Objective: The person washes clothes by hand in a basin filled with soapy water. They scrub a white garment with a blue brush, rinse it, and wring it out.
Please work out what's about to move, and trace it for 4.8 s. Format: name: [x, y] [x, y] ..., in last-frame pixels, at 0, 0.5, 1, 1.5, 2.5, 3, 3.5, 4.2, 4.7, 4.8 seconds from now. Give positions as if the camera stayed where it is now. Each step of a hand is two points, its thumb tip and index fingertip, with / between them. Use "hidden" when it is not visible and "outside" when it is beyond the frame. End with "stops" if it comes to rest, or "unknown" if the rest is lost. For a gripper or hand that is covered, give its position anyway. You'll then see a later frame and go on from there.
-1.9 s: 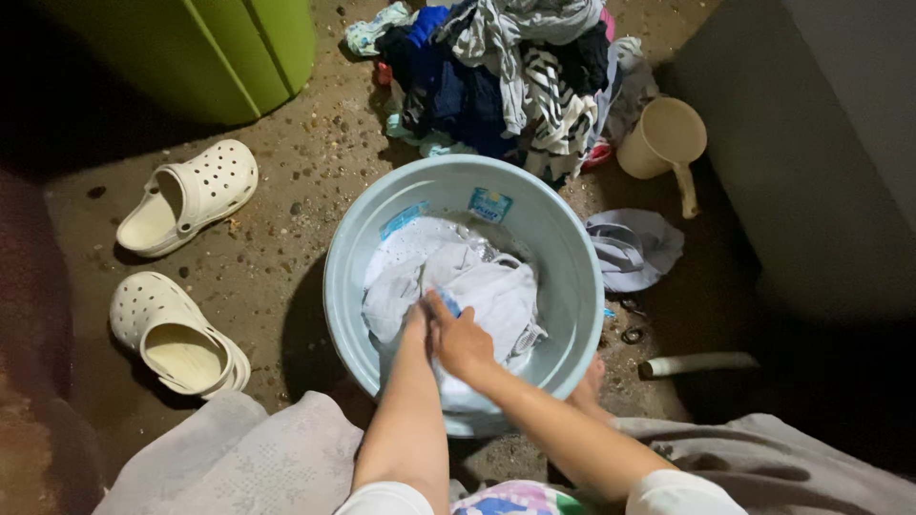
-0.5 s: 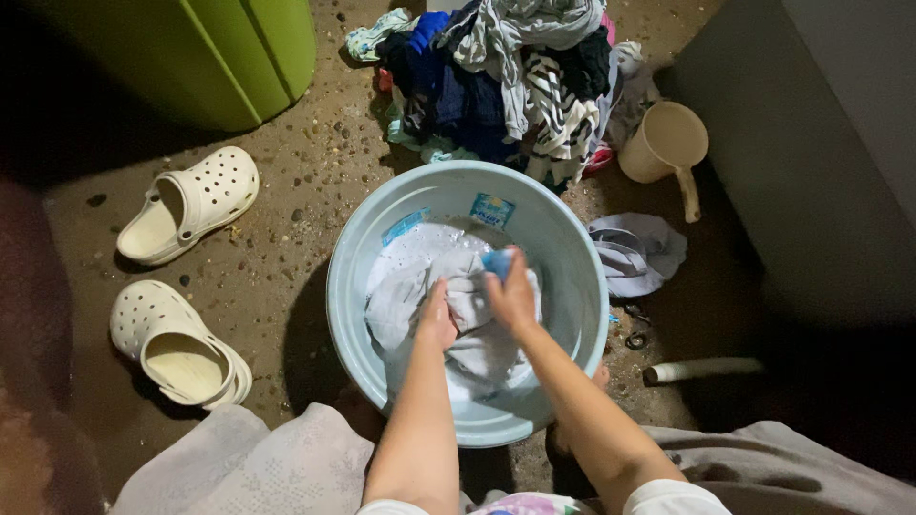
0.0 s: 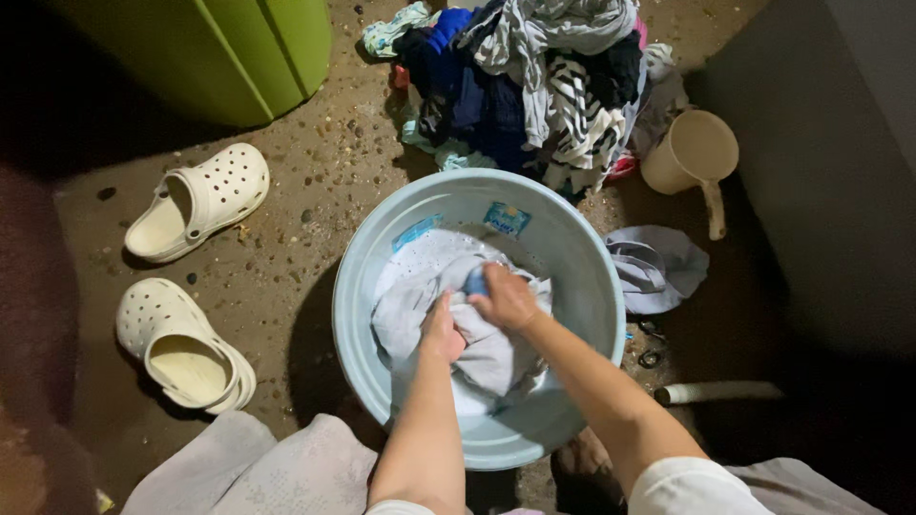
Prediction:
blue scrub brush: [477, 283] [472, 301] [475, 302] [495, 286] [542, 288] [511, 249] [485, 280] [479, 288] [464, 303] [458, 311]
left hand: [446, 299]/[454, 299] [444, 304]/[458, 298] [445, 300]/[463, 296] [442, 289]/[464, 286] [455, 289]/[453, 297] [439, 290]/[443, 298] [424, 299]/[431, 297] [433, 300]/[440, 299] stops
right hand: [463, 303]/[478, 274] [460, 323]/[468, 287] [467, 329]/[473, 294] [493, 299]/[503, 280] [524, 263]/[546, 248] [499, 262]/[496, 239] [473, 295]/[466, 268] [460, 309]/[461, 274] [455, 319]/[459, 285] [452, 325]/[453, 291]

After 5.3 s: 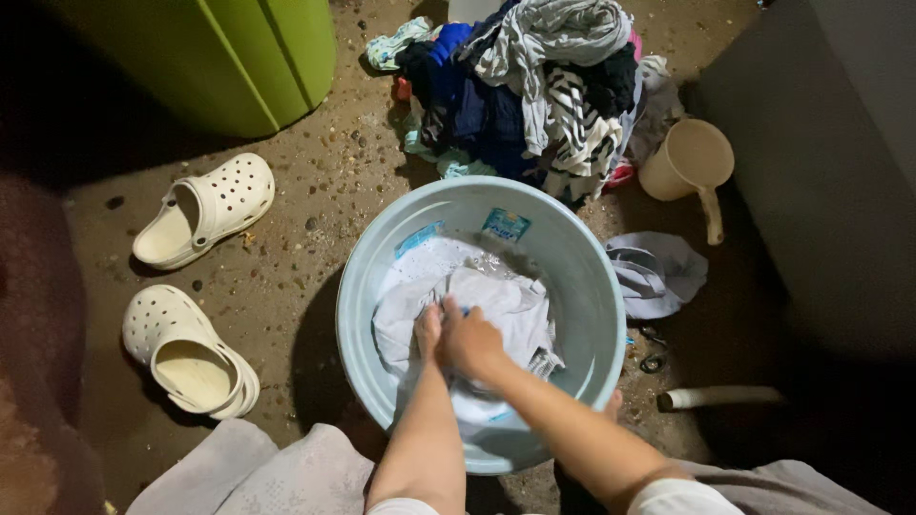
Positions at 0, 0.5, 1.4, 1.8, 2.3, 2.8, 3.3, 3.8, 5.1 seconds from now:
blue scrub brush: [465, 313] [519, 298] [487, 312] [511, 280] [508, 280] [517, 290] [479, 281] [470, 305] [495, 293]
left hand: [439, 304]/[444, 305] [461, 306]/[450, 312] [455, 319]/[438, 325] [450, 318]/[445, 321] [450, 313]/[445, 317] [455, 315]/[449, 320] [448, 313]/[445, 315] stops
right hand: [453, 325]/[460, 294] [513, 275]/[522, 284] [494, 325]/[501, 293] [495, 296]/[498, 269] [486, 294]/[494, 270] [498, 304]/[503, 280] [465, 301]/[466, 272] [454, 328]/[455, 295] [483, 319]/[481, 284]

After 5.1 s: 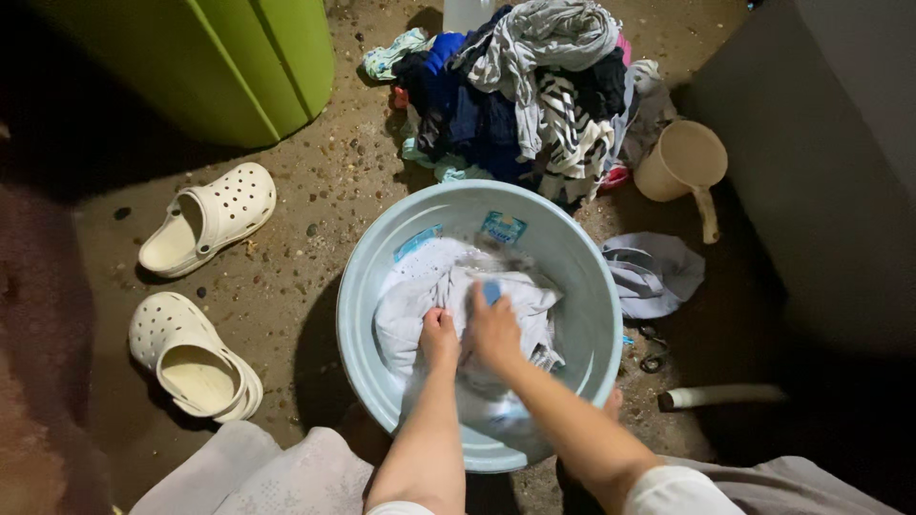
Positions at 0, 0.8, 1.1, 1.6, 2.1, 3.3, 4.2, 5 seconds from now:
blue scrub brush: [491, 293] [503, 271] [521, 303] [500, 372] [488, 295] [437, 306] [461, 299] [496, 283]
left hand: [444, 312]/[443, 315] [451, 313]/[448, 317] [450, 311]/[442, 310] [466, 304]/[465, 300] [429, 311]/[431, 298] [406, 307]/[431, 303] [401, 306]/[418, 303] [408, 307]/[413, 308]
right hand: [479, 319]/[477, 285] [496, 279]/[504, 261] [514, 299]/[550, 297] [516, 387]/[496, 355] [494, 309]/[486, 287] [449, 323]/[435, 297] [457, 328]/[450, 295] [483, 305]/[477, 278]

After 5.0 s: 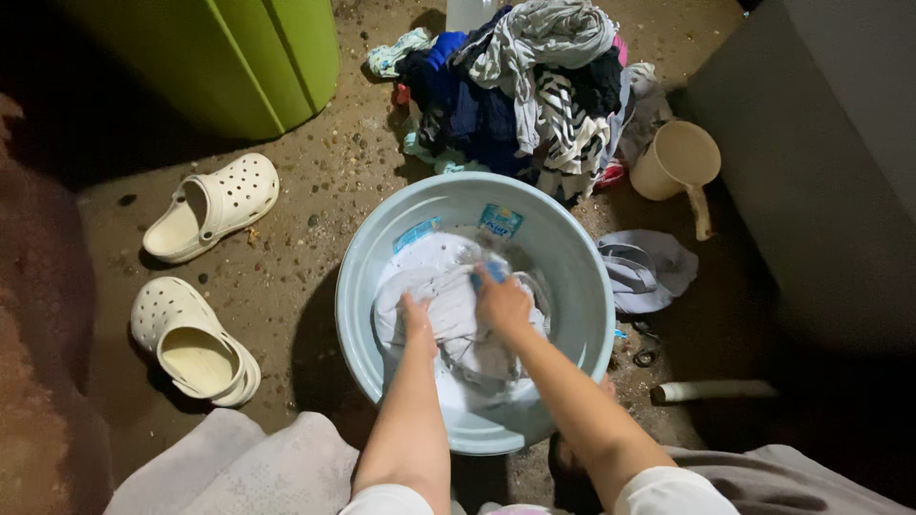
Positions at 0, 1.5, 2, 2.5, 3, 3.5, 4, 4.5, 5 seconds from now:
blue scrub brush: [491, 275] [439, 314] [438, 312] [523, 289] [493, 294] [589, 277] [581, 285] [598, 272] [502, 274]
white garment: [458, 318] [473, 323] [472, 320] [463, 323] [490, 339] [510, 323] [487, 317] [491, 312] [470, 321]
left hand: [405, 299]/[410, 301] [420, 306]/[426, 305] [416, 300]/[427, 301] [426, 272]/[444, 275] [476, 209]/[483, 212] [408, 295]/[387, 290] [420, 240]/[423, 226] [481, 336]/[471, 335] [442, 288]/[439, 287]
right hand: [478, 295]/[472, 269] [445, 337]/[438, 305] [449, 333]/[442, 300] [522, 290]/[523, 277] [500, 323]/[490, 244] [574, 299]/[585, 244] [569, 301]/[578, 257] [581, 283]/[581, 267] [492, 276]/[493, 271]

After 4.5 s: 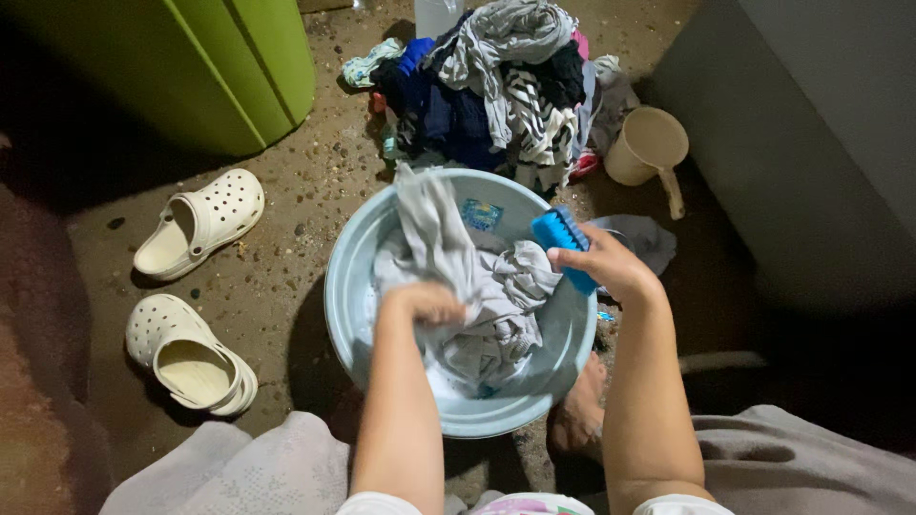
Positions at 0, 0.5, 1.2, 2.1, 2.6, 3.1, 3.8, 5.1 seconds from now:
blue scrub brush: [565, 246] [482, 260] [511, 242] [456, 267] [489, 243] [465, 235] [448, 236] [396, 273]
white garment: [469, 293] [456, 309] [459, 304] [450, 311] [454, 307] [446, 300] [449, 304] [462, 299]
left hand: [463, 318]/[453, 318] [426, 279]/[424, 279] [441, 248]/[435, 244] [397, 274]/[397, 272] [393, 273]/[396, 275] [393, 279]/[401, 285] [395, 284]/[414, 289] [386, 289]/[402, 279]
right hand: [550, 257]/[551, 244] [471, 261]/[473, 258] [501, 236]/[494, 245] [443, 260]/[455, 264] [478, 234]/[497, 225] [450, 247]/[448, 222] [440, 254]/[428, 229] [411, 283]/[397, 261]

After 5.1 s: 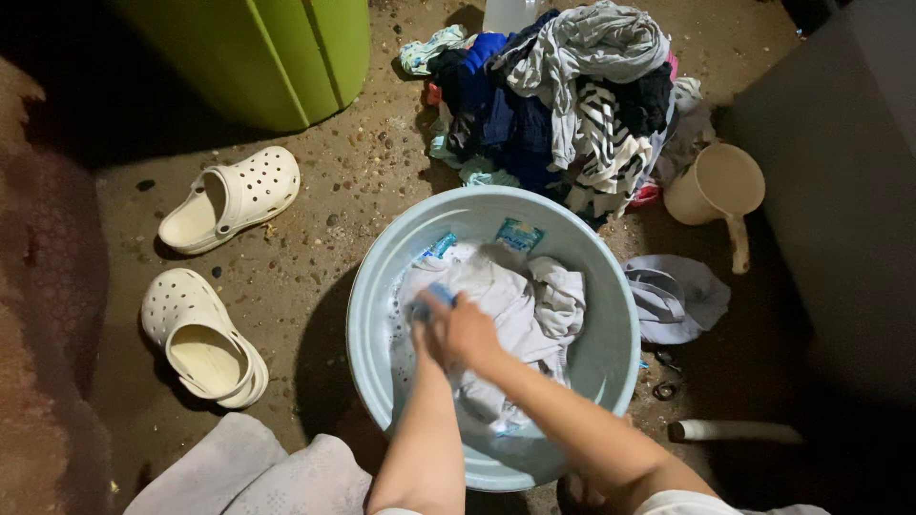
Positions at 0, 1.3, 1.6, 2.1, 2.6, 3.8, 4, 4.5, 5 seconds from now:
blue scrub brush: [434, 300] [485, 276] [446, 311] [462, 299] [510, 278] [552, 304] [516, 287] [487, 278] [493, 289]
white garment: [495, 329] [484, 333] [497, 331] [492, 333] [480, 336] [484, 342] [486, 347] [486, 345] [478, 344]
left hand: [417, 307]/[434, 297] [424, 318]/[441, 313] [421, 317]/[436, 308] [419, 313]/[434, 307] [420, 313]/[436, 309] [447, 309]/[439, 303] [449, 300]/[442, 300] [440, 292]/[446, 290] [422, 297]/[433, 291]
right hand: [449, 314]/[437, 287] [475, 297]/[464, 274] [442, 328]/[434, 307] [455, 317]/[449, 293] [504, 264]/[508, 265] [550, 298]/[556, 277] [516, 297]/[514, 269] [482, 301]/[479, 270] [478, 313]/[478, 281]

